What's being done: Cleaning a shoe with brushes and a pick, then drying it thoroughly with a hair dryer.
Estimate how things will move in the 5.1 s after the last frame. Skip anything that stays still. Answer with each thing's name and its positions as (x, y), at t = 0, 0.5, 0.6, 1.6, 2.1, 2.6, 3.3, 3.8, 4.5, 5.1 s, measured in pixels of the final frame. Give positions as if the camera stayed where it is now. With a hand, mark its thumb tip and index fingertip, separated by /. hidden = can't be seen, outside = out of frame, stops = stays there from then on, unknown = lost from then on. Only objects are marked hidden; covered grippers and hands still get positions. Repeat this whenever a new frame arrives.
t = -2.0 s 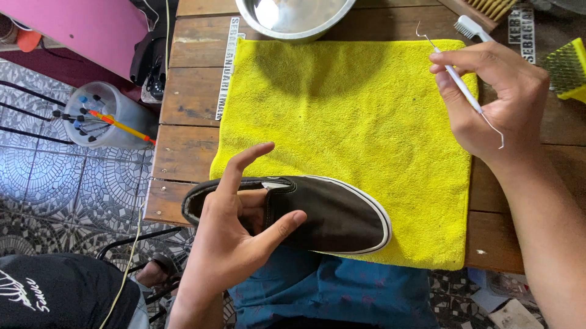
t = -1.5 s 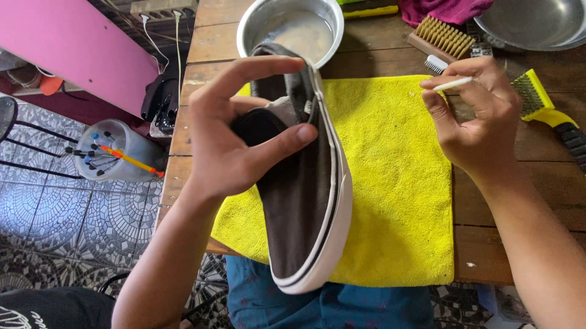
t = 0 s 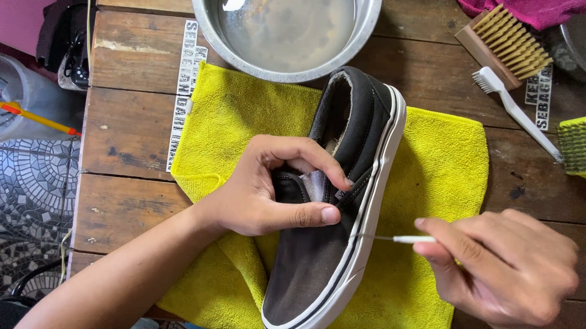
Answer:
black slip-on shoe: (337, 196) (334, 201) (333, 200) (323, 206) (319, 212) (337, 220) (330, 175) (344, 206) (333, 198) (342, 196)
white-handled metal pick: (419, 239) (422, 240) (410, 262) (439, 231) (482, 209) (425, 190) stops
white toothbrush: (517, 113) (517, 113) (517, 113) (517, 113) (517, 113) (526, 116) (576, 132) (516, 131) (445, 188) (406, 230)
left hand: (340, 217)/(343, 186) (341, 216)/(344, 187) (339, 216)/(343, 187) (342, 222)/(345, 189) (345, 223)/(347, 152) (353, 215)/(357, 134) (323, 194)/(326, 123) (350, 203)/(347, 122) (350, 214)/(303, 201) (357, 225)/(325, 199)
right hand: (428, 237)/(421, 220) (426, 234)/(423, 215) (415, 261)/(408, 238) (446, 230)/(438, 209) (503, 199)/(486, 212) (521, 117)/(538, 96) (566, 132)/(533, 147) (519, 133)/(494, 132) (435, 200)/(421, 177) (385, 251)/(404, 218)

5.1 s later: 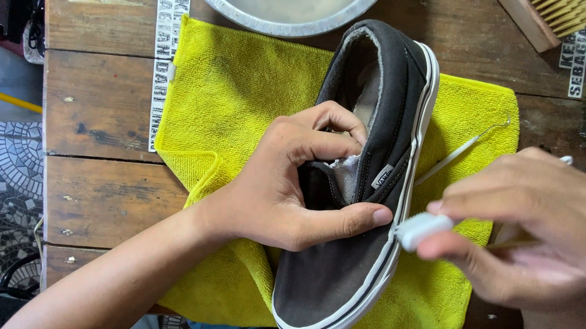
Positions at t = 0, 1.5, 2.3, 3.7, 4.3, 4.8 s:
black slip-on shoe: (366, 183) (365, 217) (377, 213) (376, 207) (368, 227) (366, 231)
white toothbrush: (444, 222) (502, 158) (466, 204) (450, 221) outside (564, 112)
yellow microfiber towel: (256, 128) (256, 128) (256, 128) (256, 128) (256, 128) (429, 238)
left hand: (386, 219)/(343, 186) (365, 257)/(322, 226) (399, 244)/(339, 240) (395, 249)/(331, 232) (391, 244)/(321, 229) (389, 250)/(317, 234)
right hand: (415, 246)/(438, 206) (475, 156)/(486, 155) (415, 219)/(437, 206) (405, 240)/(425, 214) (562, 113)/outside (527, 117)/(539, 118)

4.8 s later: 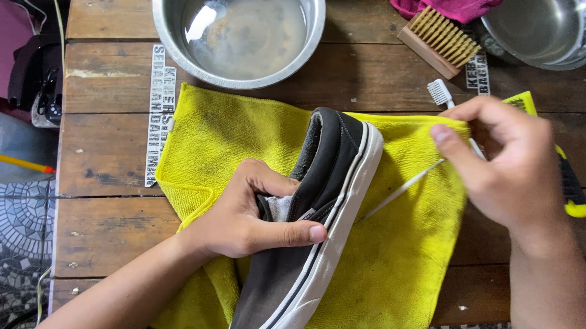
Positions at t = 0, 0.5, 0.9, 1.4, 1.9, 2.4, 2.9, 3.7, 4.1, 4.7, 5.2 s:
black slip-on shoe: (309, 224) (309, 215) (302, 196) (306, 193) (306, 190) (306, 191) (308, 190) (312, 193) stops
yellow microfiber towel: (366, 228) (251, 156) (239, 158) stops
left hand: (326, 235)/(273, 231) (329, 230)/(268, 228) (322, 198)/(267, 217) (328, 197)/(281, 216) (325, 196)/(282, 214) (324, 196)/(285, 214) (327, 195)/(283, 213) (328, 199)/(283, 216) stops
right hand: (435, 129)/(444, 129) (384, 233)/(393, 215) (351, 231)/(349, 224) (352, 191)/(347, 192) (352, 184)/(347, 186) (350, 192)/(344, 192) (354, 190)/(349, 193) (356, 201)/(356, 201) (350, 241)/(339, 235) (354, 212)/(344, 214) (360, 196)/(348, 198)

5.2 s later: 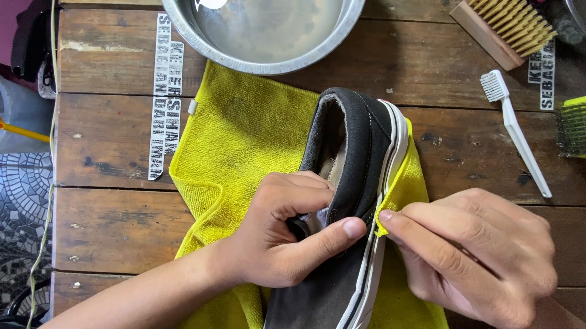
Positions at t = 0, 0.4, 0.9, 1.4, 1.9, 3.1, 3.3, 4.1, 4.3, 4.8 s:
black slip-on shoe: (342, 215) (341, 215) (340, 215) (339, 217) (337, 217) (332, 216) (332, 217) (342, 248) (318, 236) (197, 219)
yellow microfiber towel: (258, 155) (257, 156) (257, 156) (256, 157) (257, 156) (253, 157) (249, 159) (261, 161) (411, 228) (342, 234)
left hand: (364, 221)/(307, 237) (362, 222)/(310, 239) (362, 224)/(311, 238) (361, 224)/(308, 238) (361, 226)/(308, 236) (359, 226)/(292, 233) (357, 229)/(304, 239) (376, 326)/(286, 288) (380, 327)/(310, 315) (245, 205)/(189, 268)
right hand: (401, 215)/(384, 216) (394, 242)/(381, 240) (387, 261)/(371, 268) (382, 263)/(367, 265) (396, 200)/(388, 190) (378, 285)/(365, 291) (378, 257)/(375, 253) (482, 162)/(486, 158) (480, 161)/(483, 157) (477, 166)/(471, 158)

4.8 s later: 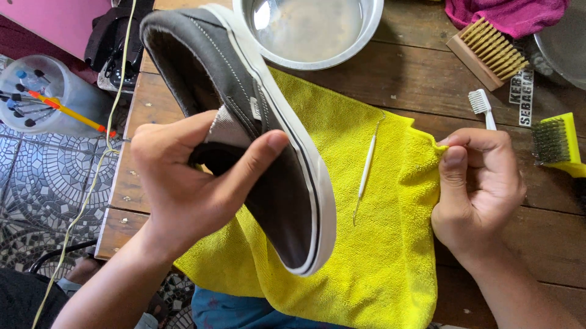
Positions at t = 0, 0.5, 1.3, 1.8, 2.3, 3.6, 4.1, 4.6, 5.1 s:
black slip-on shoe: (252, 137) (262, 147) (295, 146) (300, 166) (305, 208) (335, 167) (327, 165) (324, 162) (338, 166)
yellow microfiber towel: (343, 201) (296, 239) (320, 231) (325, 227) (353, 223) (306, 141) (305, 143) (314, 148) (293, 157)
left hand: (283, 132)/(239, 172) (295, 189)/(276, 140) (291, 175)/(241, 146) (299, 186)/(239, 163) (318, 199)/(322, 133) (321, 170)/(348, 164) (318, 187)/(326, 183) (310, 195)/(282, 203) (326, 203)/(317, 210)
right hand: (451, 148)/(450, 147) (409, 185)/(412, 179) (437, 146)/(440, 143) (444, 137)/(448, 138) (448, 137)/(450, 140) (461, 161)/(458, 164) (441, 191)/(455, 153) (458, 183)/(459, 166) (371, 208)/(369, 202)

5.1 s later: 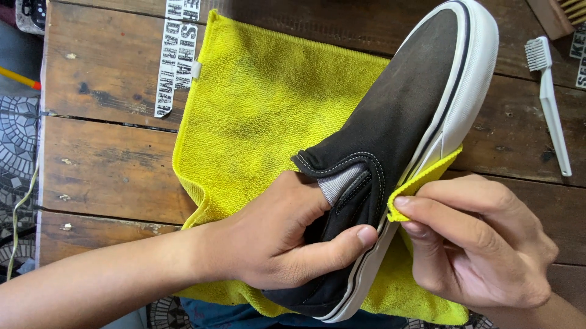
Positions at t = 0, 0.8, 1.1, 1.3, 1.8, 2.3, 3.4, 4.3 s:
black slip-on shoe: (385, 164) (394, 162) (392, 161) (391, 159) (382, 161) (329, 159) (354, 153) (349, 157)
yellow microfiber towel: (298, 137) (299, 134) (299, 136) (299, 134) (295, 143) (267, 146) (270, 147) (260, 150)
left hand: (374, 233)/(347, 228) (372, 228)/(347, 229) (371, 222)/(343, 224) (371, 221)/(350, 225) (365, 236)/(347, 222) (344, 267)/(331, 231) (353, 237)/(359, 197) (346, 261)/(330, 240)
right hand: (413, 211)/(408, 201) (412, 207)/(400, 196) (398, 246)/(388, 237) (409, 204)/(391, 200) (451, 220)/(452, 206) (461, 255)/(481, 257) (381, 273)/(365, 256) (399, 247)/(390, 231)

